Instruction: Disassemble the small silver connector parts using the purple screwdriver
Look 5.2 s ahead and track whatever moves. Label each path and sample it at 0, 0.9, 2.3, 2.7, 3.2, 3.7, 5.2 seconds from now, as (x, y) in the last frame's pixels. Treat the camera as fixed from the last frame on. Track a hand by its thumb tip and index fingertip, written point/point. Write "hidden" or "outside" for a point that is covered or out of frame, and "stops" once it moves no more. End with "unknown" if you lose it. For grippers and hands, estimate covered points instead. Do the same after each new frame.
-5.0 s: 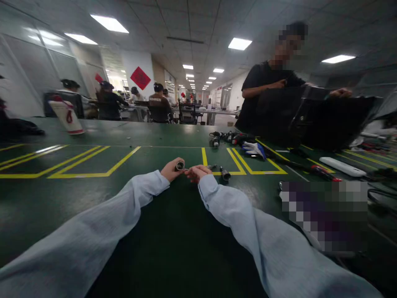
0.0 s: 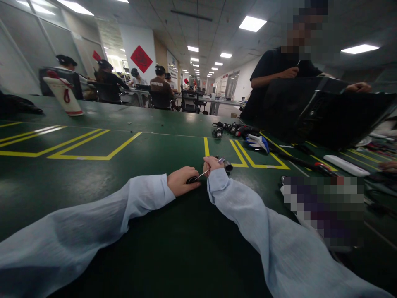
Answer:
purple screwdriver: (205, 172) (219, 187) (213, 206) (220, 192) (221, 190) (223, 189) (223, 203)
small silver connector: (192, 180) (177, 192) (183, 178) (186, 183) (191, 188) (200, 195) (192, 194)
left hand: (200, 185)/(197, 184) (199, 212)/(194, 209) (184, 178)/(186, 174) (189, 185)/(190, 179) (195, 191)/(196, 182) (203, 198)/(204, 186) (194, 198)/(198, 182)
right hand: (201, 156)/(211, 166) (216, 169)/(224, 184) (204, 204)/(199, 201) (210, 191)/(209, 199) (209, 191)/(208, 199) (211, 190)/(209, 197) (210, 201)/(204, 202)

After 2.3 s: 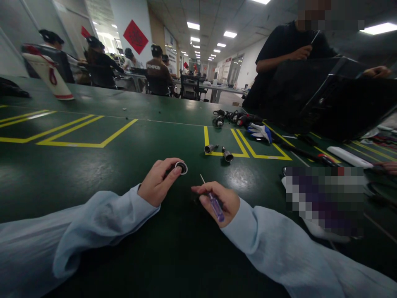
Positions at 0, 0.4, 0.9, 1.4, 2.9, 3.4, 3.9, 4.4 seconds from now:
purple screwdriver: (213, 200) (221, 184) (222, 182) (225, 181) (226, 198) (216, 217) (223, 212) (219, 188)
small silver connector: (180, 168) (184, 174) (188, 180) (198, 187) (189, 186) (189, 188) (188, 190) (186, 197)
left hand: (181, 168)/(183, 164) (186, 176)/(188, 169) (193, 184)/(194, 173) (202, 191)/(203, 177) (192, 190)/(196, 173) (193, 191)/(197, 177) (193, 191)/(197, 180) (193, 197)/(194, 185)
right hand: (203, 198)/(198, 194) (210, 183)/(208, 192) (209, 183)/(208, 191) (211, 182)/(209, 190) (210, 195)/(203, 196) (201, 209)/(194, 206) (206, 203)/(199, 206) (203, 190)/(203, 199)

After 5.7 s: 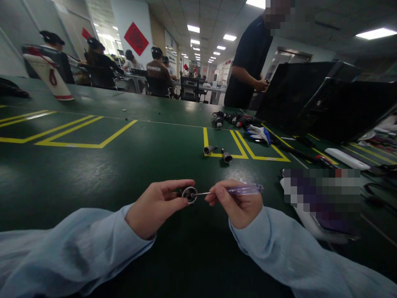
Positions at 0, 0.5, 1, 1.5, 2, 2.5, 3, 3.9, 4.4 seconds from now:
purple screwdriver: (231, 191) (221, 233) (225, 224) (217, 192) (214, 188) (223, 212) (217, 229) (216, 232) (218, 233)
right hand: (215, 189)/(210, 193) (203, 218)/(198, 219) (207, 211)/(201, 216) (203, 192)/(201, 199) (203, 185)/(204, 195) (206, 208)/(198, 207) (199, 215)/(193, 213) stops

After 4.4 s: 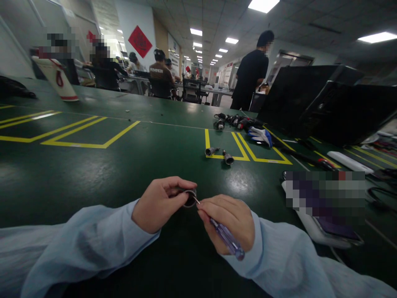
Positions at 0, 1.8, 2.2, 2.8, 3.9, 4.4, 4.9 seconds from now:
purple screwdriver: (221, 231) (193, 155) (198, 151) (198, 153) (198, 157) (200, 156) hidden
small silver connector: (189, 199) (177, 149) (176, 151) (177, 154) (180, 157) (178, 156) (177, 155)
left hand: (193, 196)/(198, 188) (184, 153)/(182, 152) (188, 154)/(181, 153) (186, 156)/(181, 157) stops
right hand: (203, 213)/(197, 212) (185, 153)/(182, 154) (190, 150)/(190, 150) (191, 152)/(190, 152) (188, 157)/(187, 157) (189, 156)/(189, 154) unknown

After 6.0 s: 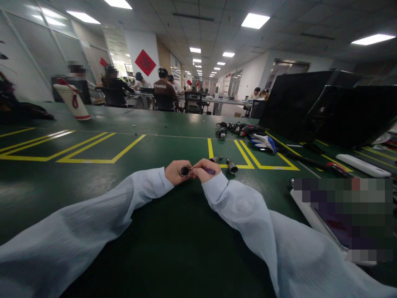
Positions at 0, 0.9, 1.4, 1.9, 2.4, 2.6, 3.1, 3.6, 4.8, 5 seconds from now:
purple screwdriver: (205, 171) (200, 168) (204, 169) (205, 169) (197, 170) (198, 169) (208, 168) (208, 169) (225, 150) (245, 152)
small silver connector: (184, 171) (182, 166) (184, 170) (184, 170) (183, 170) (183, 170) (179, 166) (178, 165) (217, 150) (241, 149)
left hand: (193, 175)/(188, 175) (192, 171)/(187, 170) (192, 174)/(189, 174) (195, 174)/(189, 175) (194, 175)/(188, 175) (194, 173)/(188, 174) (192, 170)/(186, 169) (192, 168)/(185, 168) (204, 171)/(200, 146) (207, 168)/(204, 149)
right hand: (194, 171)/(193, 173) (197, 169)/(197, 168) (194, 171)/(193, 171) (196, 168)/(195, 168) (193, 165)/(198, 167) (196, 167)/(197, 166) (198, 165)/(197, 168) (198, 167)/(196, 169) (218, 153)/(220, 153) (240, 151)/(241, 149)

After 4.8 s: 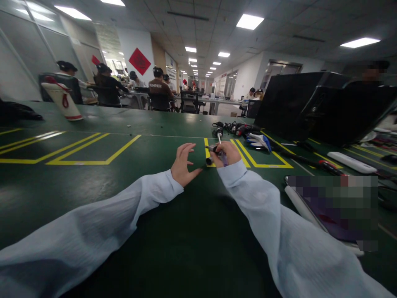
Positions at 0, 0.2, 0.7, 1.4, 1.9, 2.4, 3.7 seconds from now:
purple screwdriver: (221, 149) (241, 151) (243, 155) (218, 171) (219, 205) (221, 205) (220, 209)
small silver connector: (213, 150) (237, 148) (239, 159) (241, 166) stops
small silver connector: (210, 161) (210, 161) (211, 161) (200, 224) (208, 216) hidden (191, 200)
left hand: (201, 171)/(196, 146) (204, 167)/(201, 149) (213, 166)/(214, 158) (196, 226)/(204, 217) (207, 218)/(205, 223) (199, 224)/(209, 227) (193, 206)/(200, 190)
right hand: (214, 153)/(216, 153) (236, 151)/(237, 148) (239, 165)/(240, 158) (206, 168)/(208, 169) (208, 207)/(207, 203) (210, 204)/(210, 202) (205, 207)/(204, 218)

